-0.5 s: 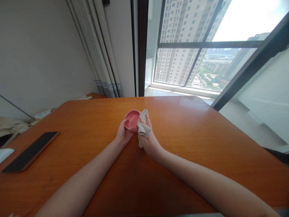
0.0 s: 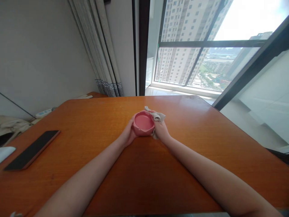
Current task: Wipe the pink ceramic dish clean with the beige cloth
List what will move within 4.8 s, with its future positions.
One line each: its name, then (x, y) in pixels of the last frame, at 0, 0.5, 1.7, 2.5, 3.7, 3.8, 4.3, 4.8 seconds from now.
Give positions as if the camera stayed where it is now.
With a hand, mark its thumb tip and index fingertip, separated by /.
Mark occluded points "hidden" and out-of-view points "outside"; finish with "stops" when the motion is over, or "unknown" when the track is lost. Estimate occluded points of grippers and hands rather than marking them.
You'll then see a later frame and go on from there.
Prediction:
pink ceramic dish: (144, 123) (145, 121) (139, 119) (143, 121) (135, 122) stops
beige cloth: (156, 118) (159, 120) (149, 129) (157, 118) (150, 124) (151, 123) stops
left hand: (136, 116)/(142, 114) (145, 127)/(139, 112) (135, 118)/(136, 113) (136, 118)/(139, 115) (131, 120)/(130, 118) (133, 121)/(132, 118) stops
right hand: (153, 115)/(149, 110) (154, 117)/(154, 111) (148, 120)/(149, 112) (151, 117)/(151, 109) (145, 122)/(146, 112) stops

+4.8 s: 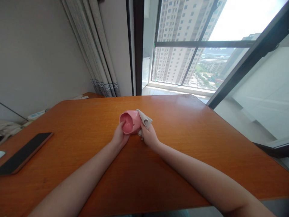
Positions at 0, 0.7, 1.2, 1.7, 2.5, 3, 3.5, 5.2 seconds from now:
pink ceramic dish: (130, 122) (130, 121) (134, 120) (156, 110) (176, 110) stops
beige cloth: (144, 121) (147, 124) (147, 127) (147, 127) (147, 127) (147, 127) (147, 127) (188, 134)
left hand: (127, 121)/(129, 118) (126, 121)/(127, 118) (131, 121)/(133, 116) (136, 122)/(137, 121) (139, 126)/(141, 126) (139, 126)/(141, 126) (139, 126)/(141, 127) (127, 117)/(136, 125)
right hand: (141, 120)/(139, 112) (146, 115)/(141, 115) (146, 117)/(145, 105) (164, 108)/(162, 104) (183, 108)/(181, 107) (185, 109)/(182, 109) (187, 106)/(188, 101) (182, 128)/(184, 129)

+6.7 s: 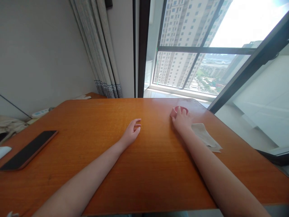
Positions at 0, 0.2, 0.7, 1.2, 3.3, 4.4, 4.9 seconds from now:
pink ceramic dish: (180, 113) (181, 113) (145, 117) (108, 109) (95, 116) stops
beige cloth: (205, 136) (205, 136) (205, 136) (205, 136) (64, 147) (64, 149) (64, 149)
left hand: (140, 128)/(141, 121) (140, 128)/(142, 123) (142, 131)/(145, 122) (115, 118)/(111, 113) (77, 147)/(76, 138) (141, 127)/(143, 126) (141, 127)/(143, 126)
right hand: (173, 116)/(177, 108) (174, 116)/(178, 115) (144, 127)/(147, 126) (171, 121)/(171, 113) (144, 126)/(141, 124) (140, 125)/(139, 125) (140, 125)/(139, 124)

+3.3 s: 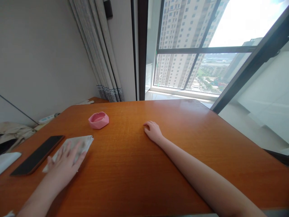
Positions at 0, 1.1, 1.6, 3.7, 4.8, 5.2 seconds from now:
pink ceramic dish: (99, 121) (99, 121) (99, 121) (101, 119) (146, 123) (145, 124)
beige cloth: (72, 151) (72, 153) (72, 153) (72, 153) (72, 153) (78, 152)
left hand: (83, 151)/(82, 142) (144, 130)/(147, 129) (144, 130)/(147, 129) (108, 122)/(104, 121) (152, 132)/(149, 129) (77, 135)/(77, 137)
right hand: (147, 128)/(144, 127) (143, 128)/(142, 127) (143, 128)/(142, 127) (144, 127)/(143, 130) (152, 121)/(150, 117) (151, 121)/(149, 117)

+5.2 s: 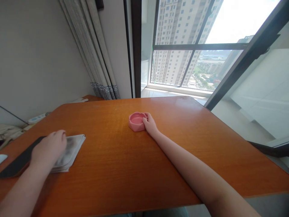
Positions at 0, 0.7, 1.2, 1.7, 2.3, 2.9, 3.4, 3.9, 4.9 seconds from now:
pink ceramic dish: (138, 121) (137, 121) (137, 122) (136, 123) (132, 116) (129, 120) (127, 119) (129, 117) (129, 119)
beige cloth: (66, 153) (104, 134) (134, 118) (139, 116) (141, 118) (138, 122) (136, 123) (140, 121) (139, 121)
right hand: (143, 118)/(142, 114) (143, 117)/(143, 113) (142, 108)/(136, 113) (144, 118)/(139, 116) (138, 125)/(135, 123) (140, 126)/(136, 125) (137, 127)/(133, 125) (136, 126)/(135, 125) (139, 125)/(138, 125)

